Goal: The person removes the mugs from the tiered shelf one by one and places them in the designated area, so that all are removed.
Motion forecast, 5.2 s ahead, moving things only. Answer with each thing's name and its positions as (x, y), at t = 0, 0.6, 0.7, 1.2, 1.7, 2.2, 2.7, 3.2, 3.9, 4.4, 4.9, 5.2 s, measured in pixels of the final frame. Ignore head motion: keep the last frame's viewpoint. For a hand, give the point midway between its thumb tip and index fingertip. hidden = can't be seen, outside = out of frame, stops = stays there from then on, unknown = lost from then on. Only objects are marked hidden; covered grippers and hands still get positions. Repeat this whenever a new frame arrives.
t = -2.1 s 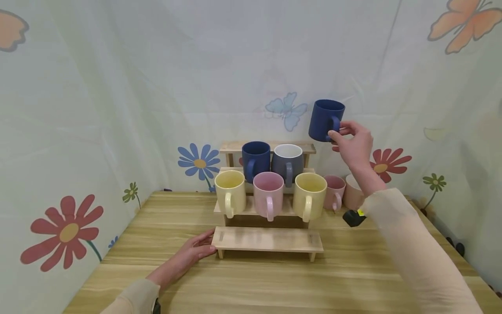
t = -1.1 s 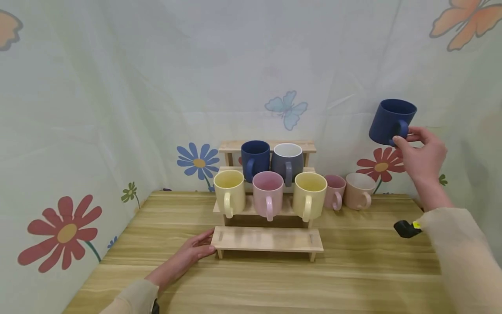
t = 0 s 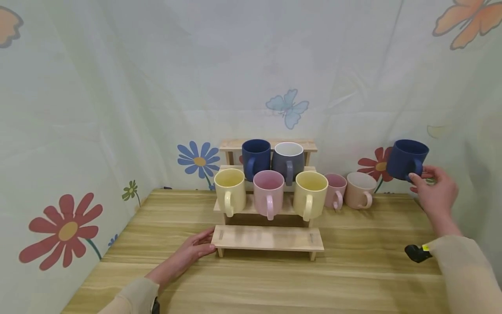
dark blue mug: (406, 160) (398, 176) (398, 178) (394, 187) (389, 195) stops
right hand: (406, 171) (399, 185) (399, 187) (394, 195) (389, 204) (390, 204) (390, 203) (389, 201) (376, 161) (339, 149) (290, 160) (270, 161)

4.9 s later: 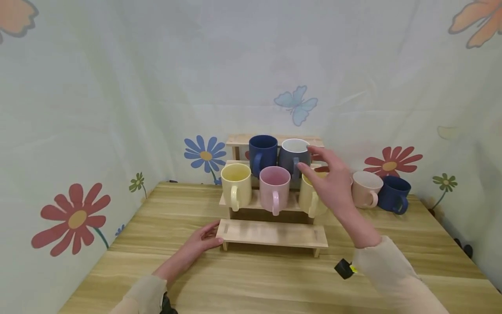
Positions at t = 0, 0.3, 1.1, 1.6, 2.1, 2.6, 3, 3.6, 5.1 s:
dark blue mug: (264, 154) (264, 154) (264, 154) (264, 154) (264, 154) (263, 153) (263, 152) (259, 143) (341, 151)
right hand: (297, 157) (277, 157) (255, 161) (252, 164) (251, 165) (251, 163) (252, 163) (252, 155) (355, 167)

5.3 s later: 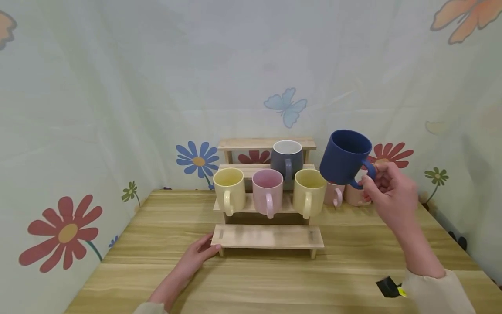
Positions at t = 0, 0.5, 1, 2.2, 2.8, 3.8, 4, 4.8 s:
dark blue mug: (344, 158) (357, 180) (350, 200) (341, 216) stops
right hand: (358, 175) (366, 198) (357, 215) (343, 232) (347, 222) (311, 179) (302, 177) (282, 175)

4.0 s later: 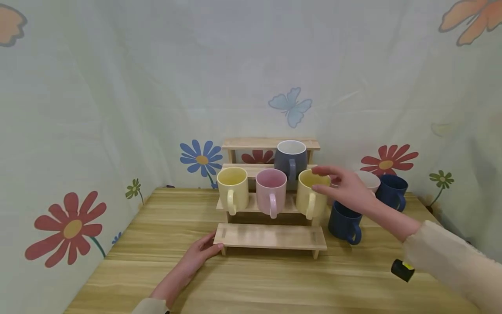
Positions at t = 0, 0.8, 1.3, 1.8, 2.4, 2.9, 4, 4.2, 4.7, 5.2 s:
gray mug with white interior: (290, 160) (290, 160) (290, 159) (291, 157) (301, 130) (323, 120) (371, 149) (378, 157) (386, 183) (387, 203)
right hand: (306, 177) (285, 175) (285, 173) (284, 171) (292, 148) (314, 139) (361, 173) (366, 182) (377, 205) (380, 223)

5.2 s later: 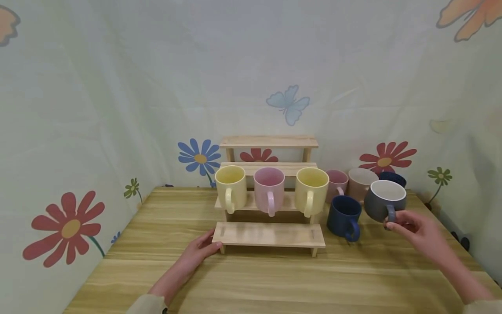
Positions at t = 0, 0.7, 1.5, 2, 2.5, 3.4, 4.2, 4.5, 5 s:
gray mug with white interior: (385, 201) (377, 215) (376, 217) stops
right hand: (378, 221) (375, 232) (377, 236) (376, 237) (383, 202) (330, 175) (256, 189) (237, 199) (225, 201)

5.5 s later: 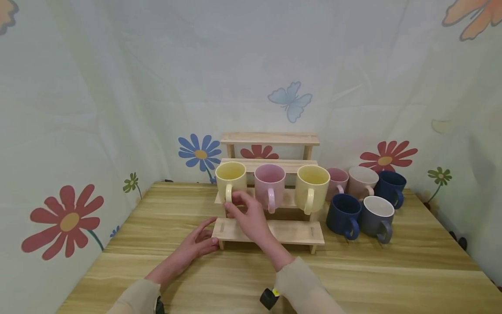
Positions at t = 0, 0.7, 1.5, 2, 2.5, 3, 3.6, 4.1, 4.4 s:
pale yellow mug: (231, 182) (229, 183) (223, 171) (231, 165) (244, 164) (267, 167) (309, 178) (344, 192) (354, 202)
right hand: (221, 200) (221, 196) (221, 190) (231, 185) (245, 185) (269, 186) (312, 199) (346, 216) (356, 226)

